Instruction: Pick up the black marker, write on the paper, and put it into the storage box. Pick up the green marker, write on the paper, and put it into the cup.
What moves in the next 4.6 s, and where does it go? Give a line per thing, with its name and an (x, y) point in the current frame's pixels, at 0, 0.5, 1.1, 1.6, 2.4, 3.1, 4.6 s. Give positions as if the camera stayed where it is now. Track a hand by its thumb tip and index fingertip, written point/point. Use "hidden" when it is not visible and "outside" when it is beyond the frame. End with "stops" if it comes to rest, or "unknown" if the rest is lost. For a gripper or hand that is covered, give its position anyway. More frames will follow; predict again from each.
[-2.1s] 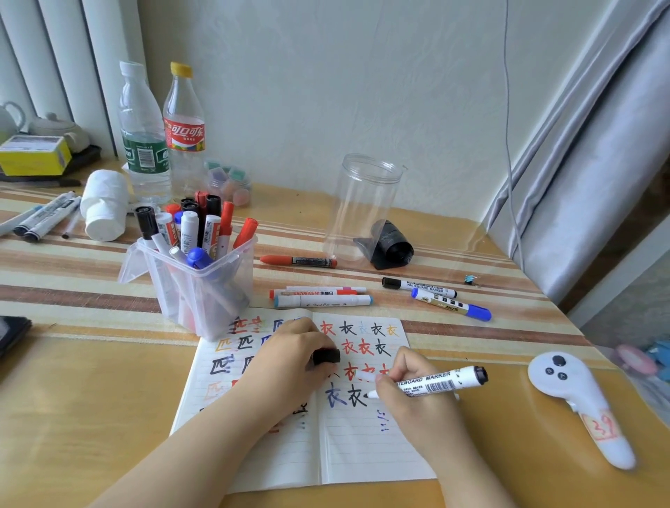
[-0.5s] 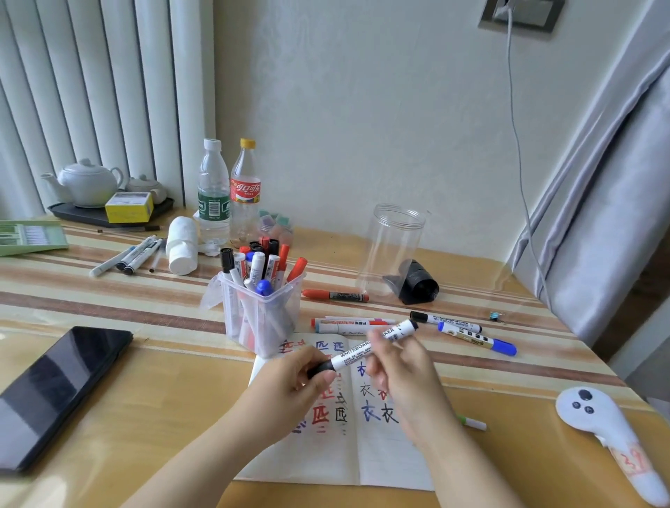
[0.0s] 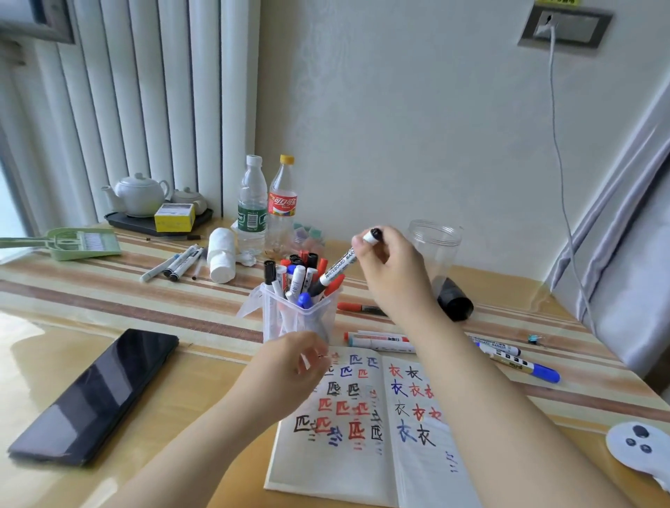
black whiteboard marker: (344, 263) (327, 277) (316, 284) stops
thin white marker with green band: (518, 443) (518, 443) (518, 443) (524, 440) (504, 400) (513, 457) (502, 404)
left hand: (331, 353)/(333, 351) (336, 356)/(341, 350) (404, 370)/(407, 366) (421, 385)/(424, 380) (412, 382)/(409, 386) (402, 411)/(395, 425) (410, 412)/(412, 404)
right hand: (355, 236)/(359, 248) (311, 279)/(323, 287) (470, 388)/(467, 383) (471, 440)/(472, 444) (438, 400)/(431, 411) (400, 429)/(394, 421) (447, 423)/(471, 439)

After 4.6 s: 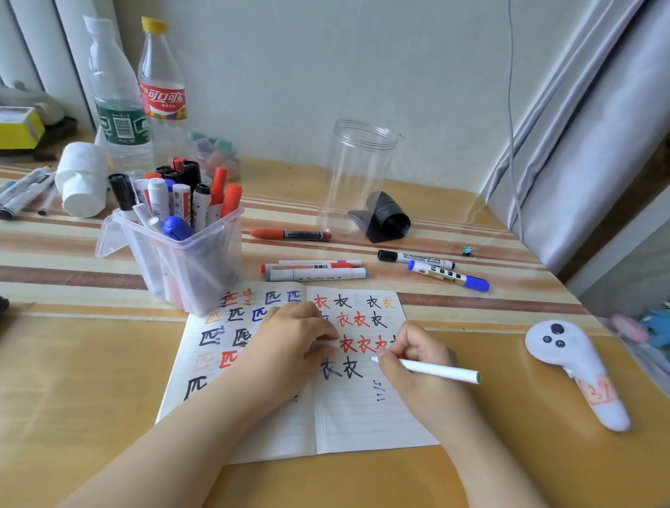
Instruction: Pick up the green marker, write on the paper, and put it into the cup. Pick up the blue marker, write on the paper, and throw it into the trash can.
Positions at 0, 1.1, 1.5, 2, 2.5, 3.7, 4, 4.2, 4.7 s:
thin white marker with green band: (427, 369) (431, 374) (427, 375) (455, 353) (441, 342) (441, 106) (364, 172) (355, 207) (346, 201)
left hand: (335, 347)/(339, 337) (334, 347)/(337, 336) (335, 343)/(340, 325) (352, 329)/(362, 324) (372, 349)/(382, 344) (350, 193)/(355, 172) (348, 199)/(352, 180) (336, 217)/(340, 201) (319, 258)/(324, 235)
right hand: (377, 352)/(401, 367) (379, 362)/(406, 377) (378, 361)/(405, 377) (390, 338)/(415, 352) (386, 347)/(410, 357) (489, 73)/(471, 90) (385, 110)/(384, 139) (377, 128)/(368, 157) (348, 239)/(343, 236)

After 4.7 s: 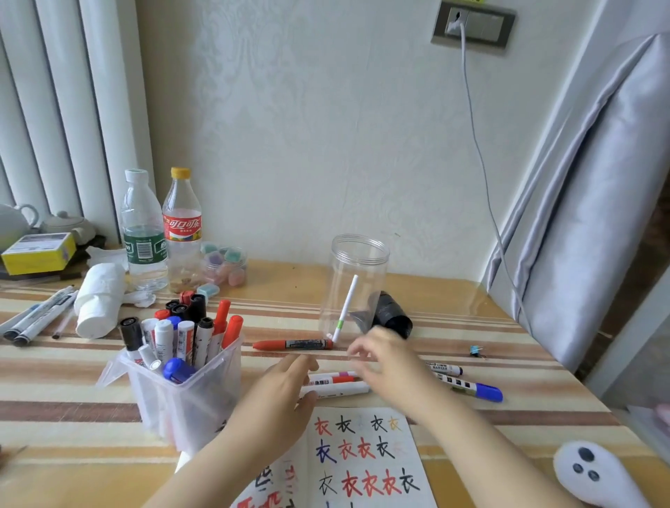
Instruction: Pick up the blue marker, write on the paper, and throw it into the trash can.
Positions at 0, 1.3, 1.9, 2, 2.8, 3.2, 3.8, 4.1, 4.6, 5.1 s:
white marker with light blue ends: (337, 390) outside outside outside outside (481, 497) (480, 502) (496, 506) (477, 506) outside
left hand: (318, 380)/(322, 354) outside outside outside (359, 476)/(359, 442) (352, 500)/(350, 476) (356, 496)/(356, 467) (355, 478)/(362, 459) outside/(397, 507) outside
right hand: (347, 356)/(343, 351) outside/(334, 473) outside outside/(353, 507) (412, 480)/(411, 487) (412, 482)/outside (414, 488)/outside (413, 495)/(428, 503) outside outside

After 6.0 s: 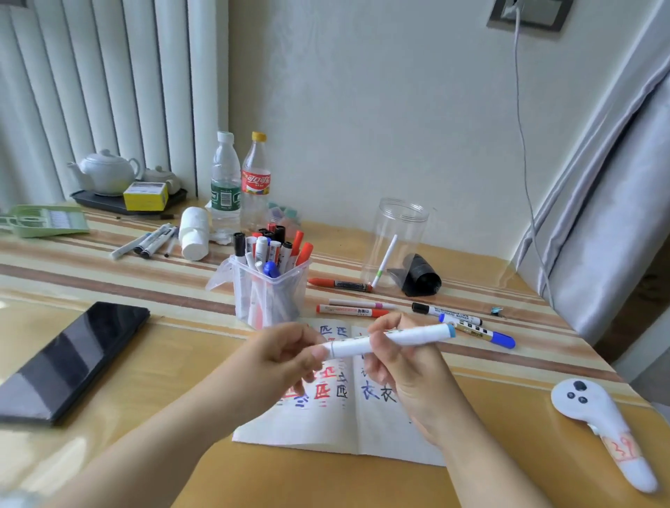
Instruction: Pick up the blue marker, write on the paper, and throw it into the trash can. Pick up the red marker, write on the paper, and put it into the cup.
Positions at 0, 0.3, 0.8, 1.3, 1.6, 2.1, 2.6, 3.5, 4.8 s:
white marker with light blue ends: (385, 340) (63, 301) outside hidden hidden hidden hidden hidden hidden
red whiteboard marker: (354, 311) (354, 311) (354, 311) (354, 311) (354, 311) (364, 311) (369, 285) (415, 387) (385, 389)
left hand: (326, 350)/(325, 360) outside unknown
right hand: (369, 338)/(374, 340) (157, 280)/(149, 287) outside outside (167, 297)/(160, 291) (383, 316)/(378, 303) (371, 297)/(372, 296) (375, 389)/(377, 358) (373, 391)/(396, 397)

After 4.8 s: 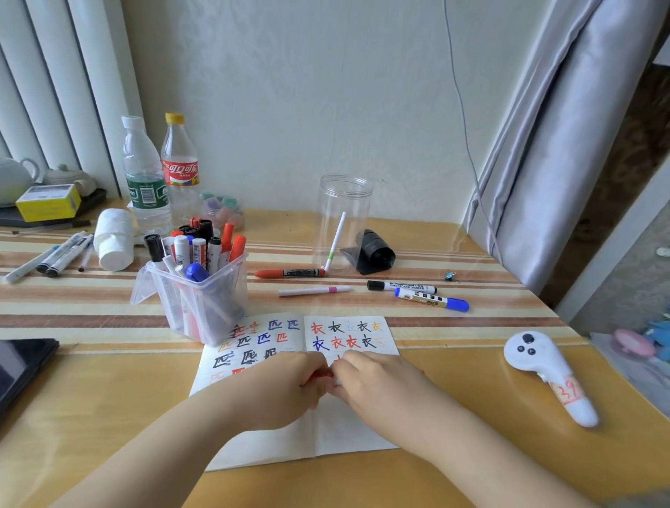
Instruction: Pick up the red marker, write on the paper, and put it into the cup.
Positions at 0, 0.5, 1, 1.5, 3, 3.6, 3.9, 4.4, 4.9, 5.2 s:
red whiteboard marker: (340, 379) (342, 392) (372, 364) (418, 329) (418, 366) (425, 366) (421, 367) (433, 352) (422, 339) (404, 350)
left hand: (333, 370)/(325, 384) (336, 384)/(320, 408) (313, 351)/(307, 366) (345, 350)/(358, 334) (337, 368)/(345, 358) (337, 368)/(345, 357) (337, 368)/(345, 356) (343, 347)/(346, 341) (348, 356)/(351, 351) (349, 366)/(352, 370)
right hand: (327, 385)/(351, 387) (329, 392)/(348, 396) (367, 364)/(355, 321) (390, 348)/(380, 339) (381, 361)/(405, 376) (386, 363)/(410, 377) (381, 364)/(404, 378) (381, 347)/(395, 353) (384, 332)/(382, 348) (362, 345)/(384, 364)

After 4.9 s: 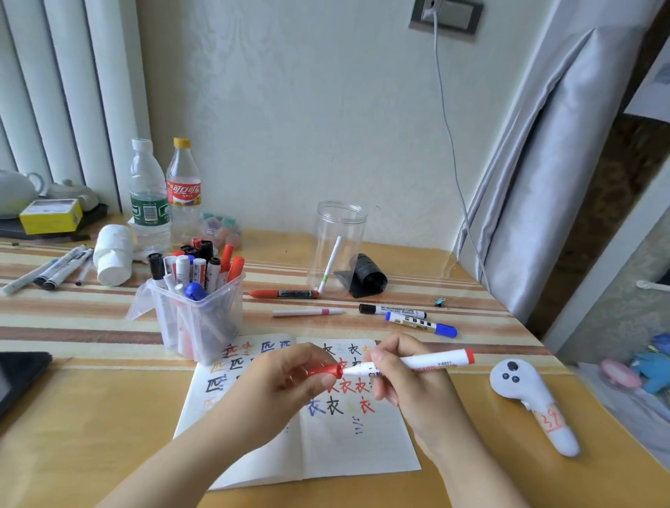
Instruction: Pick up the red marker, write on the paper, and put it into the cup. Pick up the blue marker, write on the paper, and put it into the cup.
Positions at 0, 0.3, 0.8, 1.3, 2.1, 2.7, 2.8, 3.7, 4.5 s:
red whiteboard marker: (408, 363) (391, 373) (379, 372) (328, 340) (369, 186) (339, 255) (338, 260) stops
marker with dark blue cap: (421, 324) (421, 324) (421, 324) (421, 324) (421, 324) (421, 324) (421, 324) (398, 302) (358, 397)
left hand: (339, 378)/(341, 374) (339, 388)/(342, 392) (338, 383)/(330, 401) (300, 342)/(299, 339) (303, 300)/(307, 282) (307, 310)/(310, 297) (306, 312)/(310, 299) (338, 331)/(343, 314) (325, 394)/(323, 403)
right hand: (373, 355)/(371, 372) (352, 367)/(373, 387) (341, 363)/(362, 384) (355, 344)/(350, 340) (395, 187)/(395, 192) (358, 201)/(356, 224) (359, 203)/(356, 226) (399, 307)/(401, 305) (314, 414)/(320, 379)

